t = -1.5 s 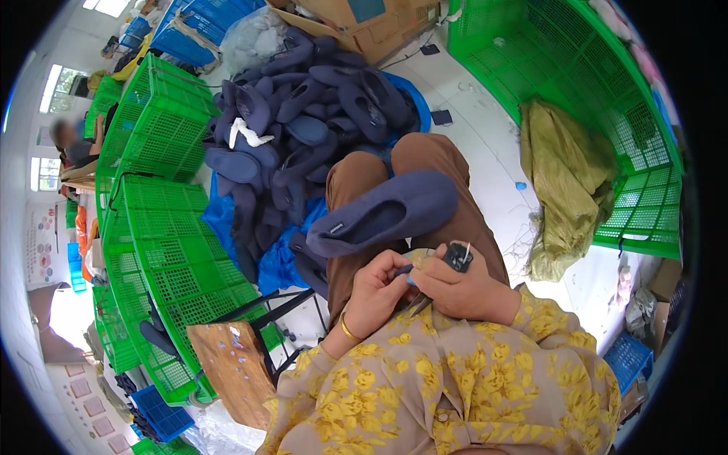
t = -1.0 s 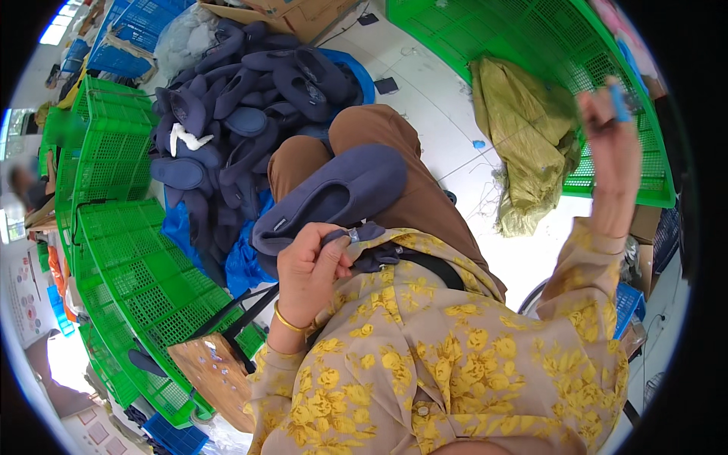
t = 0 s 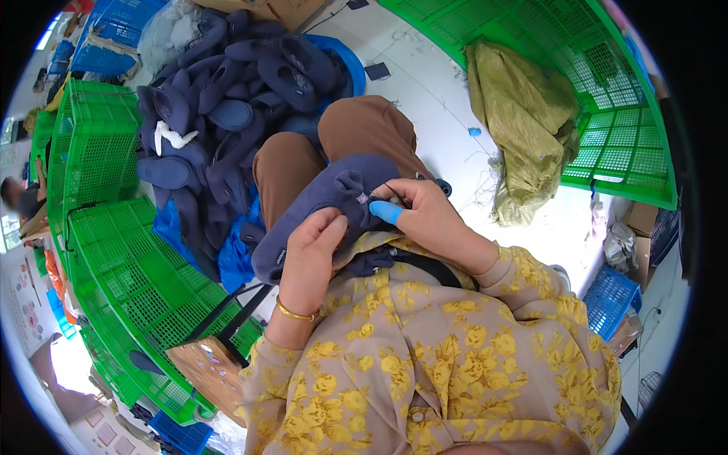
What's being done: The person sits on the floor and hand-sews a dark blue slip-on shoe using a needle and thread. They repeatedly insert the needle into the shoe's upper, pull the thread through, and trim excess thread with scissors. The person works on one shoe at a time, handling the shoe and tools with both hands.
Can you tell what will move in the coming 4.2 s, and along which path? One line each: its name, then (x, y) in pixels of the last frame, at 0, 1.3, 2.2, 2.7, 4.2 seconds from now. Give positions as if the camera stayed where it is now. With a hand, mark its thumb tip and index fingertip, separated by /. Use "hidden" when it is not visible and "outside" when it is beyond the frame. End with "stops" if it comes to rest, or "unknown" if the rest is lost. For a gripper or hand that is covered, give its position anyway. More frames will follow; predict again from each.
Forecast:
dark blue fabric bow: (362, 199) (356, 205) (343, 215) (342, 216) (347, 224)
black thread snips: (407, 201) (386, 205) (389, 221) (381, 224) (438, 127)
sewing needle with thread: (373, 197) (364, 205) (359, 213) (354, 215) hidden
left hand: (344, 220)/(350, 215) (355, 203)/(352, 216) (338, 219)/(340, 215) (340, 221)/(340, 212) (343, 228)/(349, 221)
right hand: (374, 209)/(372, 206) (375, 219)/(374, 211) (378, 228)/(368, 218) (375, 234)/(366, 222) (410, 128)/(403, 122)

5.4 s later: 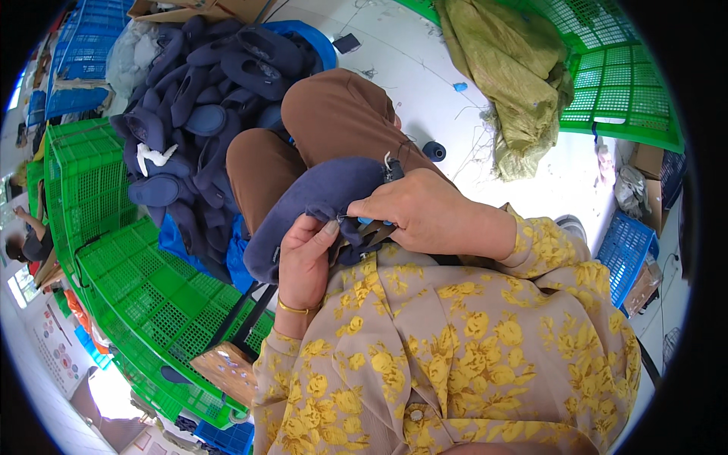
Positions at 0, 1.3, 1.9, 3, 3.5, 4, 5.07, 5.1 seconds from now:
dark blue slip-on shoe: (309, 205) (305, 206) (299, 205) (293, 209) (293, 207) (290, 211) (235, 197) (234, 197)
dark blue fabric bow: (339, 220) (338, 211) (348, 204) (347, 200) (336, 194) (334, 221) (296, 235) (291, 238)
black thread snips: (383, 205) (359, 209) (369, 190) (368, 171) (346, 190) (339, 208) (361, 44) outside
sewing needle with thread: (345, 216) hidden (350, 198) (348, 192) hidden hidden (318, 150) (354, 94)
left hand: (332, 221)/(339, 212) (343, 222)/(332, 221) (331, 212)/(335, 216) (336, 202)/(346, 200) (335, 205)/(342, 201) (336, 212)/(343, 205) (297, 239)/(269, 241) (289, 243)/(262, 243)
right hand: (381, 224)/(360, 214) (373, 219)/(369, 213) (386, 187)/(355, 190) (368, 183)/(352, 184) (344, 202)/(336, 161) (349, 210)/(325, 202) (355, 69)/(296, 64) (405, 15)/(328, 4)

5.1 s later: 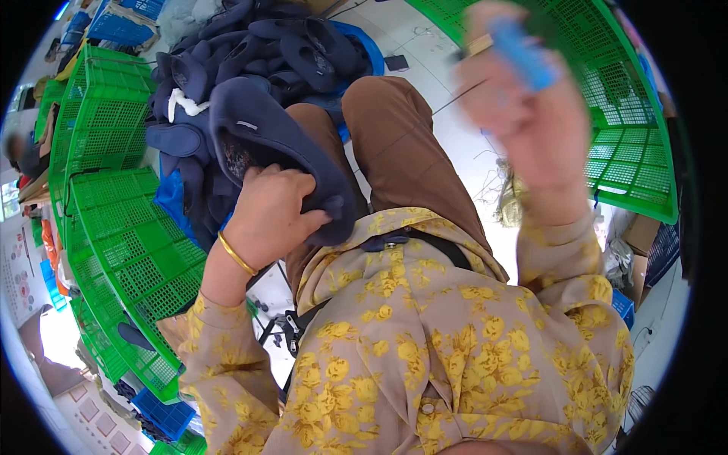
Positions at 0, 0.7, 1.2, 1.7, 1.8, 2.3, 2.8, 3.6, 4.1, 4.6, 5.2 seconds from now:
dark blue slip-on shoe: (284, 154) (300, 183) (306, 184) (308, 183) (310, 183) (311, 182) stops
dark blue fabric bow: (328, 209) (317, 237) (323, 245) (324, 247) (325, 247) (327, 246) (329, 244) stops
black thread snips: (535, 40) (360, 213) (355, 228) (353, 230) (354, 230) (361, 236) (365, 235) (359, 232) (363, 236) (353, 233) (342, 233)
sewing needle with thread: (469, 90) (327, 221) (328, 237) (327, 241) (327, 240) (330, 240) (334, 238) (333, 240) (334, 240) (332, 239) hidden
left hand: (324, 214)/(297, 207) (316, 248)/(305, 236) (317, 250)/(311, 241) (319, 252)/(314, 241) (320, 252)/(313, 244) (320, 250)/(315, 242) (322, 249)/(315, 241) (322, 250)/(317, 240) (324, 250)/(320, 242) (324, 249)/(319, 240) (325, 247)/(321, 236)
right hand: (520, 55)/(477, 25) (352, 220)/(339, 212) (363, 233)/(335, 229) (362, 231)/(332, 235) (363, 230)/(333, 236) (371, 231)/(339, 235) (379, 233)/(344, 231) (369, 227)/(335, 232) (368, 232)/(339, 235) (360, 231)/(337, 233) (360, 232)/(330, 225)

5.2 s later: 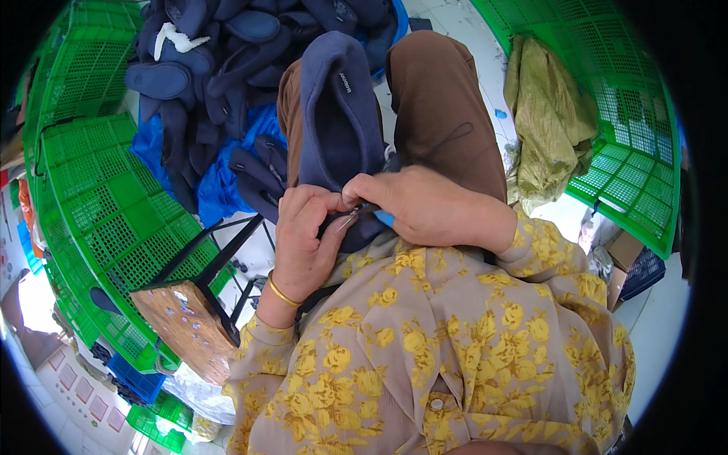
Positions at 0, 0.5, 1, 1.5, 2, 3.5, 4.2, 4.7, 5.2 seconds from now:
black thread snips: (369, 206) (369, 202) (425, 144) (544, 212) (665, 118) (377, 200) (358, 199) (395, 117) (478, 124)
sewing needle with thread: hidden hidden (379, 142) (524, 262) hidden (356, 198) hidden hidden hidden
right hand: (388, 207)/(357, 194) (371, 211)/(354, 204) (391, 163)/(386, 158) (597, 280)/(597, 279) unknown

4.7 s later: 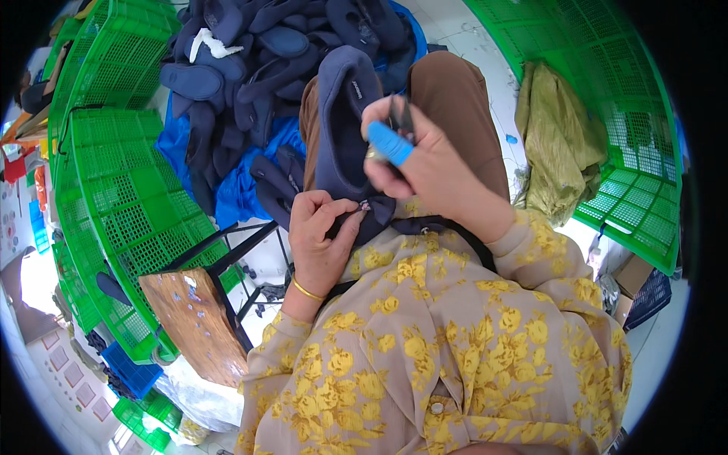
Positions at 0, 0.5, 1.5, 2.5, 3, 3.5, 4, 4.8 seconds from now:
dark blue slip-on shoe: (347, 142) (354, 142) (353, 140) (355, 140) (350, 139) (350, 138) (352, 136) (372, 126)
dark blue fabric bow: (365, 207) (366, 206) (360, 206) (358, 211) (357, 210) (357, 210) (359, 208) (349, 218)
black thread snips: (400, 122) (472, 128) (397, 198) (385, 210) (378, 212) (374, 209) (376, 204) (346, 184)
right hand: (372, 132)/(368, 134) (453, 131)/(441, 115) (393, 222)/(384, 214) (391, 227)/(383, 209) (390, 218)/(372, 200) (385, 217)/(377, 199) (372, 212)/(359, 194) (343, 199)/(327, 193)

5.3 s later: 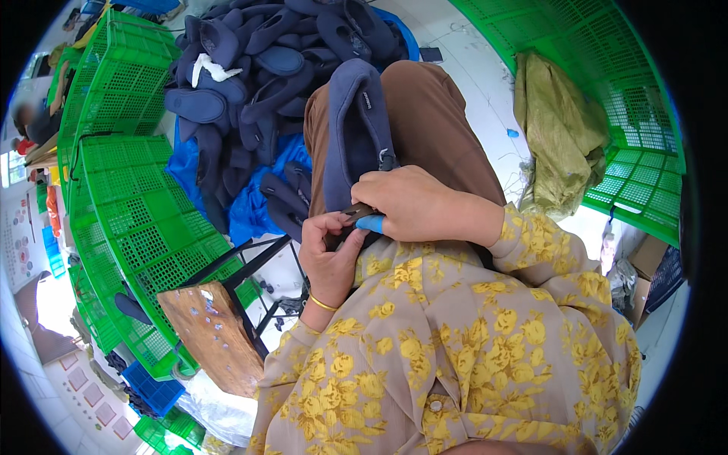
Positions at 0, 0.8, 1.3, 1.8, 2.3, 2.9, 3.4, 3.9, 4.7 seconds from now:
dark blue slip-on shoe: (357, 146) (349, 134) (331, 140) (396, 168) (394, 167) (396, 166) (394, 171) (403, 175) (409, 169)
dark blue fabric bow: (347, 231) (372, 205) (379, 146) (406, 134) (399, 134) (404, 134) (402, 138) (409, 145) (409, 139)
black thread snips: (364, 202) (384, 160) (485, 114) (504, 164) (558, 215) (467, 171) (482, 121) (506, 146) (476, 164)
sewing needle with thread: hidden (344, 185) (432, 110) hidden hidden hidden hidden (458, 148) (430, 151)
left hand: (360, 229)/(341, 221) (352, 218)/(347, 206) (362, 174)/(349, 162) (380, 129)/(376, 130) (384, 122)/(383, 112) (398, 118)/(390, 126) (401, 114)/(391, 128) (398, 124)/(390, 137) (403, 126)/(405, 130)
right hand: (375, 216)/(370, 209) (347, 176)/(339, 173) (445, 129)/(434, 129) (482, 167)/(474, 166) (545, 210)/(543, 209) (444, 176)/(446, 162) (438, 121)/(469, 140) (468, 150)/(496, 167) (459, 172)/(444, 161)

